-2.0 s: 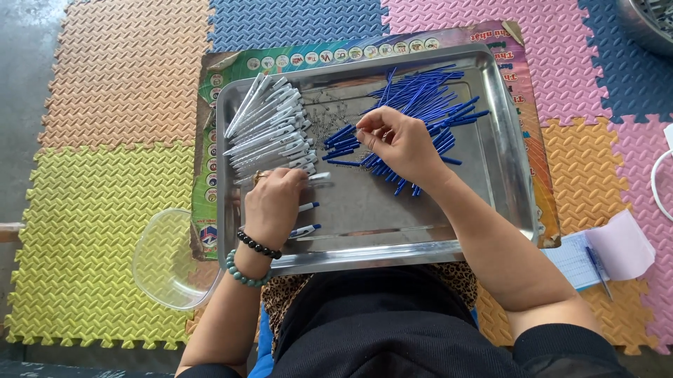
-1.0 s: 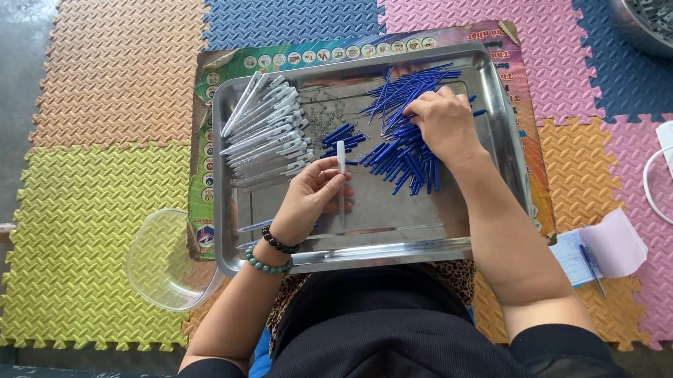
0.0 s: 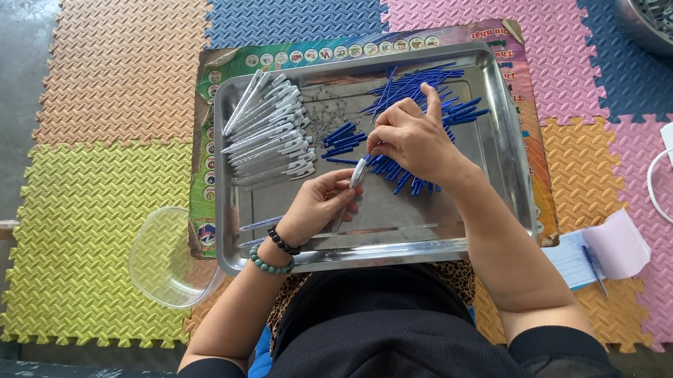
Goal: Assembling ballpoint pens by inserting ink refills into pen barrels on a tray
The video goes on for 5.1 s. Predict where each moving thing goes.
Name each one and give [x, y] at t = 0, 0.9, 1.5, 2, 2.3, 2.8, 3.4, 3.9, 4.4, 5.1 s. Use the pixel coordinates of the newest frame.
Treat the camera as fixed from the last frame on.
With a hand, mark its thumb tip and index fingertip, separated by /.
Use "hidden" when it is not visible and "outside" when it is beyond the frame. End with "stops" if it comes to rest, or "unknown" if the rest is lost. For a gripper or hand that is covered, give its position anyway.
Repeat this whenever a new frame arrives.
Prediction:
white and clear pen barrel: [348, 192] [348, 189] [346, 188] [349, 191] [349, 191] [348, 188] [349, 189] [348, 187] [271, 208] hidden
short blue pen plunger: hidden [365, 138] [365, 138] [370, 150] [370, 146] [364, 153] [361, 156] [360, 156] [300, 198] hidden
left hand: [353, 191]/[357, 171] [349, 190]/[355, 168] [347, 185]/[352, 162] [351, 191]/[357, 168] [350, 191]/[356, 168] [349, 189]/[355, 165] [350, 190]/[356, 167] [347, 189]/[352, 166] [269, 209]/[277, 200] [319, 173]/[322, 163]
right hand: [370, 147]/[371, 143] [378, 138]/[372, 135] [374, 134]/[367, 131] [373, 142]/[364, 137] [370, 141]/[369, 129] [362, 145]/[362, 145] [364, 150]/[360, 150] [362, 148]/[362, 149] [371, 154]/[377, 151] [371, 133]/[369, 124]

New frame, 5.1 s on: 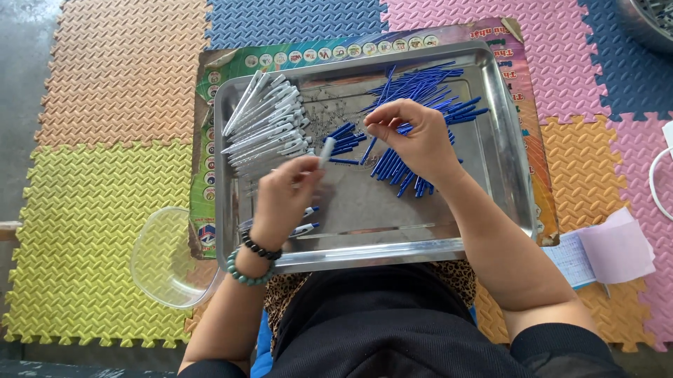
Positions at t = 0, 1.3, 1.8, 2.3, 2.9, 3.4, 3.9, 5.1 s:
white and clear pen barrel: [316, 170] [339, 186] [344, 188] [348, 192] [343, 189] [347, 189] [346, 188] [272, 204]
thin blue ink refill: hidden [424, 128] [381, 134] hidden hidden hidden hidden hidden
short blue pen plunger: hidden hidden hidden hidden [363, 145] [368, 147] [361, 149] [302, 192]
left hand: [317, 173]/[320, 162] [341, 187]/[345, 172] [346, 188]/[350, 178] [350, 191]/[354, 181] [344, 187]/[348, 178] [348, 192]/[350, 182] [345, 190]/[349, 180] [267, 206]/[274, 198]
right hand: [369, 131]/[367, 122] [429, 124]/[429, 122] [389, 123]/[383, 122] [373, 142]/[358, 134] [374, 140]/[366, 133] [372, 140]/[365, 128] [365, 143]/[362, 138] [336, 169]/[340, 165]

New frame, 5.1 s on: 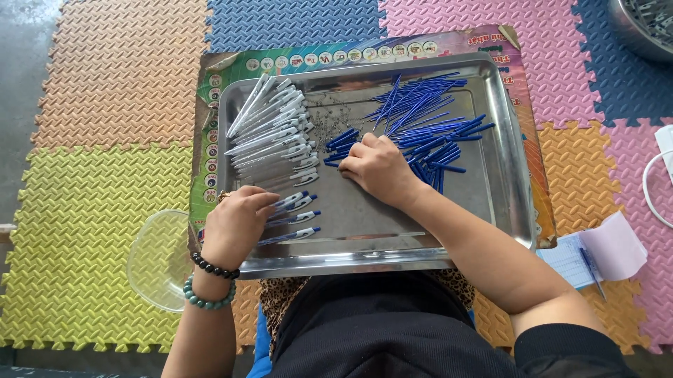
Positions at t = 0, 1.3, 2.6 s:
left hand: [269, 207]/[277, 198] [335, 186]/[338, 174] [336, 187]/[335, 174]
right hand: [339, 171]/[343, 167] [370, 139]/[364, 131] [416, 123]/[422, 121]

